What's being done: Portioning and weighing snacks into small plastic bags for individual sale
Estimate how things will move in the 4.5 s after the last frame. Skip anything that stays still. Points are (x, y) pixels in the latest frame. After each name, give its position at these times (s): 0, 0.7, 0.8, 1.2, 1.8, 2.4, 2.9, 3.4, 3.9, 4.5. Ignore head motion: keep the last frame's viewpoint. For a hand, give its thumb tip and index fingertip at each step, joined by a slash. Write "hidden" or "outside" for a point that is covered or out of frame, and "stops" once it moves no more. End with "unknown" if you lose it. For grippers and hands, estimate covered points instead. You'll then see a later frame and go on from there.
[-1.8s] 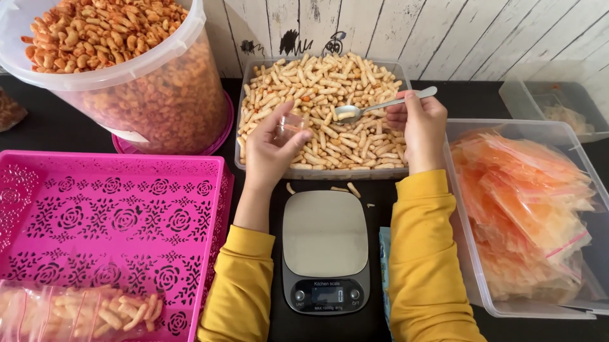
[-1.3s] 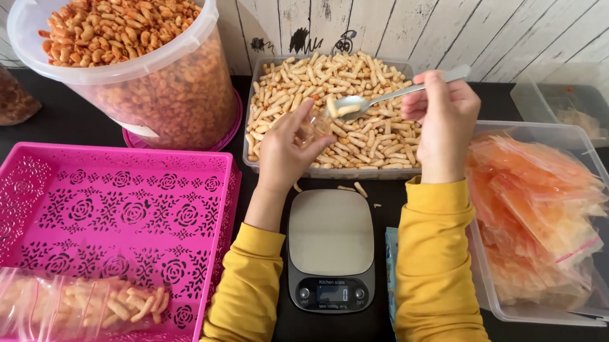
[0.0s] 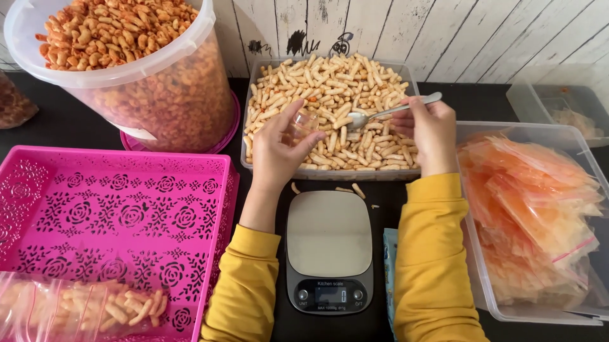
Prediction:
metal spoon: (386, 112) (379, 112) (385, 109) (374, 105) (399, 107) (383, 121) (379, 124) (396, 95) (371, 99) (397, 138)
small clear zip bag: (301, 126) (302, 128) (303, 128) (317, 133) (298, 127) (298, 126) (300, 127) (311, 132) (311, 133) (309, 149)
left hand: (324, 136)/(298, 103) (326, 138)/(301, 103) (327, 138)/(302, 103) (341, 150)/(313, 105) (328, 133)/(298, 99) (326, 133)/(297, 99) (327, 135)/(298, 100) (338, 142)/(309, 103) (340, 141)/(309, 101) (296, 122)/(315, 100)
right hand: (413, 102)/(402, 103) (412, 99)/(403, 103) (419, 95)/(410, 100) (403, 85)/(393, 91) (434, 83)/(420, 90) (412, 102)/(401, 107) (403, 110)/(392, 114) (436, 79)/(425, 83) (407, 80)/(393, 83) (397, 153)/(396, 143)

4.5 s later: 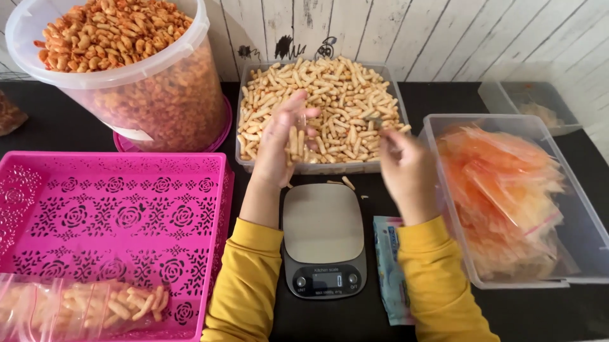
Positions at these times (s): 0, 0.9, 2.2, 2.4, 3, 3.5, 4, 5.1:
metal spoon: (379, 128) (372, 156) stops
small clear zip bag: (299, 138) (333, 239) (333, 237) (337, 243) (140, 293) (134, 305) (150, 298) (150, 298)
left hand: (286, 112)/(303, 93) (317, 215)/(313, 211) (331, 215)/(314, 190) (339, 230)/(333, 233) (119, 308)/(118, 300) (128, 309)/(107, 302) (308, 171)/(304, 162) (275, 145)/(274, 145)
right hand: (379, 139)/(378, 130) (346, 220)/(344, 215) (368, 213)/(363, 206) (374, 212)/(368, 207) (371, 214)/(365, 206) (372, 214)/(368, 206) (359, 230)/(354, 224) (518, 245)/(511, 256)

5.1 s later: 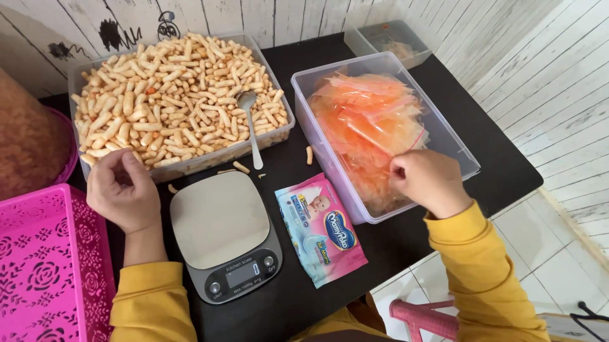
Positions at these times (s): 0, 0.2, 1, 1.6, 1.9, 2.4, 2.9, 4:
metal spoon: (251, 126) (251, 126) (251, 126) (251, 126) (251, 126) (251, 126) (251, 126) (252, 54)
small clear zip bag: (392, 171) (391, 174) (244, 143) (147, 96) (152, 89) (148, 109) (137, 110) (120, 115)
left hand: (125, 153)/(126, 154) (123, 153)/(126, 154) (229, 158)/(190, 110) (132, 110)/(105, 82) (151, 106)/(145, 107) (192, 128)/(121, 55) (180, 122)/(147, 88) (154, 114)/(124, 95)
right hand: (400, 172)/(398, 184) (395, 171)/(395, 177) (270, 144)/(267, 133) (167, 76)/(158, 56) (162, 74)/(150, 60) (153, 101)/(140, 95) (211, 100)/(198, 96) (250, 28)/(255, 34)

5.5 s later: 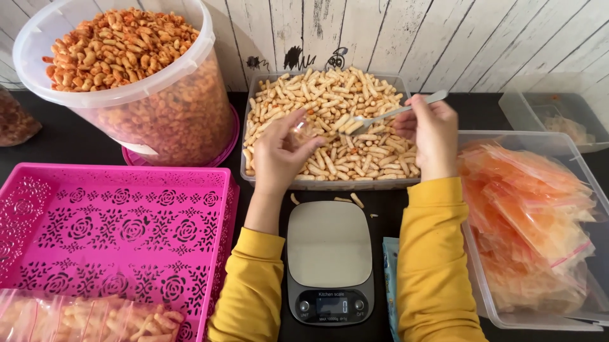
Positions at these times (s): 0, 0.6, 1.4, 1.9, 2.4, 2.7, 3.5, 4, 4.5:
metal spoon: (390, 114) (346, 118) (374, 124) (379, 123) (383, 106) (357, 113) (375, 118) (382, 127) (385, 123)
small clear zip bag: (301, 135) (317, 140) (304, 133) (302, 132) (318, 139) (318, 139) (297, 128) stops
left hand: (326, 143)/(303, 114) (346, 148)/(321, 112) (330, 139)/(306, 110) (328, 140)/(304, 110) (347, 151)/(320, 113) (349, 151)/(321, 109) (326, 133)/(298, 100) (327, 135)/(299, 102) (333, 139)/(304, 103)
right hand: (417, 96)/(410, 104) (352, 108)/(348, 111) (396, 107)/(385, 115) (401, 107)/(395, 113) (412, 83)/(402, 94) (369, 96)/(362, 106) (396, 99)/(389, 108) (403, 109)/(394, 115) (410, 104)/(403, 111)

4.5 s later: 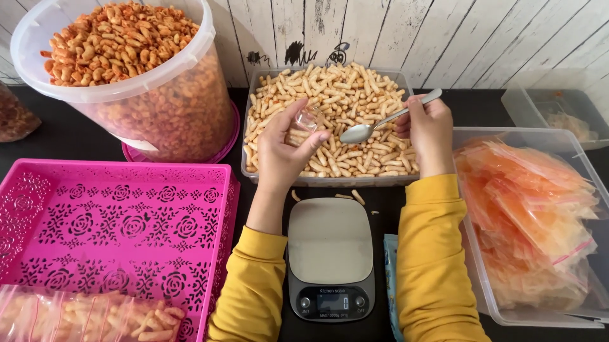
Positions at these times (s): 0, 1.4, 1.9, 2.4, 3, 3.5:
metal spoon: (387, 120) (391, 98) (395, 108) (376, 164) stops
small clear zip bag: (304, 124) (318, 136) (315, 144) (350, 190) (333, 269) (330, 263)
left hand: (334, 135)/(305, 99) (350, 145)/(320, 105) (307, 118)/(317, 101) (352, 164)/(350, 156) (311, 234)/(308, 231) (293, 228)/(293, 231)
right hand: (413, 101)/(405, 107) (424, 75)/(412, 86) (408, 105)/(403, 107) (361, 208)/(377, 172) (346, 240)/(344, 235) (384, 239)/(374, 228)

